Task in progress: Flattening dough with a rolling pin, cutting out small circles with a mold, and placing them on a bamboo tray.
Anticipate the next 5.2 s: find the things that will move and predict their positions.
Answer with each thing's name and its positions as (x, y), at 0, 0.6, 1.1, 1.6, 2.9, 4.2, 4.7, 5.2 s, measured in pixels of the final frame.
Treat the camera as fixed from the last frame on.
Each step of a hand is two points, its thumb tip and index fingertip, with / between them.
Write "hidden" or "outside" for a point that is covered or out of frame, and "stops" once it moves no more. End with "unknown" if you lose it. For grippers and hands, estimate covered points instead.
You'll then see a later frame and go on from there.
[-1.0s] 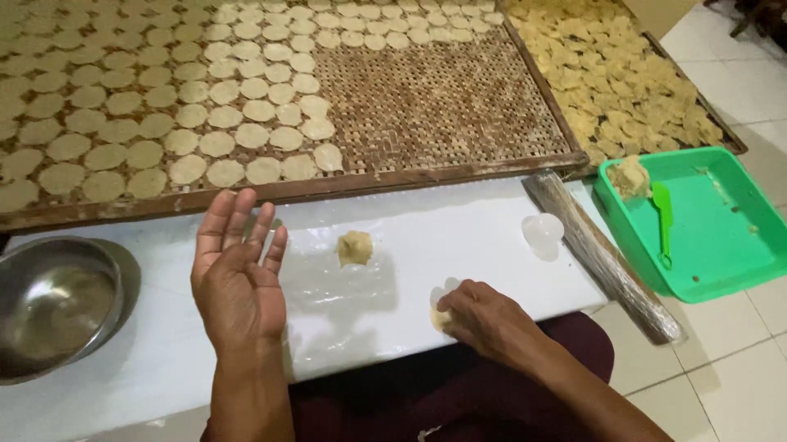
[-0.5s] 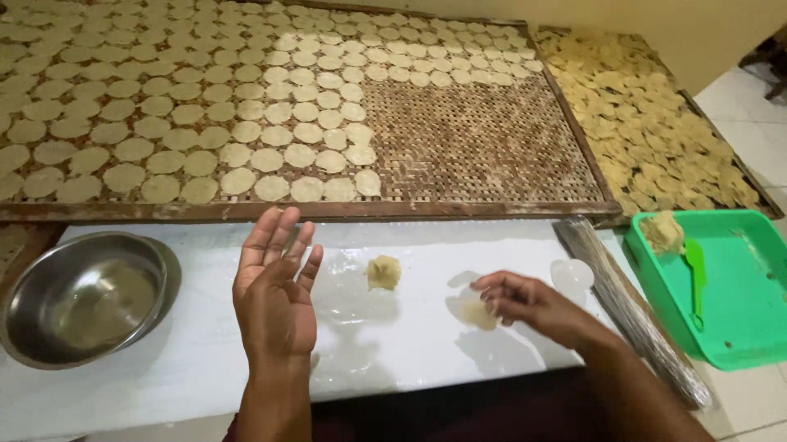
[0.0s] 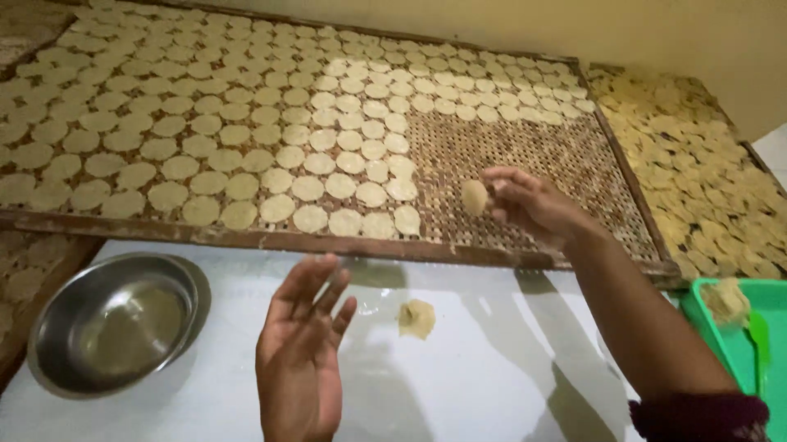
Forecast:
thin round dough disc: (475, 196) (419, 112) (415, 120) (417, 100) (438, 126) stops
green plastic spatula: (761, 347) (761, 347) (761, 347) (761, 347) (761, 347) (769, 299) (757, 298) (739, 305)
left hand: (325, 316)/(309, 264) (292, 328)/(308, 306) (288, 324)/(305, 300) (317, 321)/(317, 283) (384, 324)/(374, 275) (755, 407)/(774, 387) (738, 403)/(758, 383) (742, 403)/(757, 376)
right hand: (502, 183)/(484, 178) (435, 108)/(430, 96) (432, 114)/(428, 104) (440, 119)/(422, 105) (567, 377)/(570, 330) outside/(783, 326) (772, 330)/(773, 324) (754, 335)/(757, 338)

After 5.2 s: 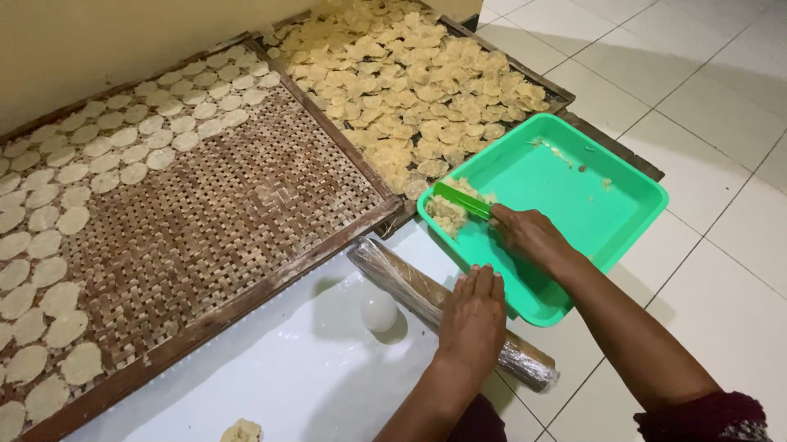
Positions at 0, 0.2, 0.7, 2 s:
green plastic spatula: (471, 205) (469, 209) (468, 213) (480, 234)
left hand: (492, 309)/(494, 274) (498, 305)/(499, 277) (511, 309)/(499, 278) (501, 305)/(495, 274)
right hand: (492, 226)/(499, 225) (489, 229)/(494, 228) (487, 231)/(493, 234) (503, 240)/(495, 259)

